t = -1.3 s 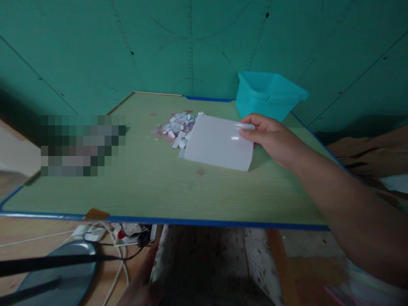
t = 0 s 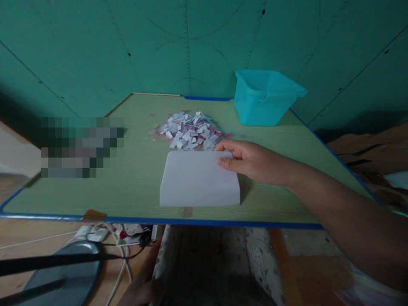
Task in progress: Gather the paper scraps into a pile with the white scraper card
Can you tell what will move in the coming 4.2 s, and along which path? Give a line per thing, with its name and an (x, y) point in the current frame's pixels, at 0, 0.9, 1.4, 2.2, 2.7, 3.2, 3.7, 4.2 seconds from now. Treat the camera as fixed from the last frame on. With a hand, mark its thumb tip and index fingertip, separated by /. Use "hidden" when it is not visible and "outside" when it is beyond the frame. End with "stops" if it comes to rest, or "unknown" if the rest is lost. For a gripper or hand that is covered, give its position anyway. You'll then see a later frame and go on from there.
white scraper card: (200, 178) (198, 187) (199, 178) (201, 159) (233, 136) (228, 134) (222, 136) (231, 139)
pile of paper scraps: (190, 131) (190, 131) (190, 131) (190, 131) (190, 131) (180, 132) stops
left hand: (159, 282)/(150, 240) (162, 280)/(152, 247) (164, 279)/(163, 239) (163, 280)/(159, 245) (161, 286)/(157, 247) (161, 284)/(161, 242) (160, 281)/(162, 240) (163, 282)/(160, 245)
right hand: (218, 163)/(214, 163) (216, 170)/(216, 172) (219, 165)/(216, 165) (225, 147)/(222, 146) (246, 113)/(247, 121) (243, 115)/(243, 122) (239, 119)/(237, 123) (242, 117)/(242, 123)

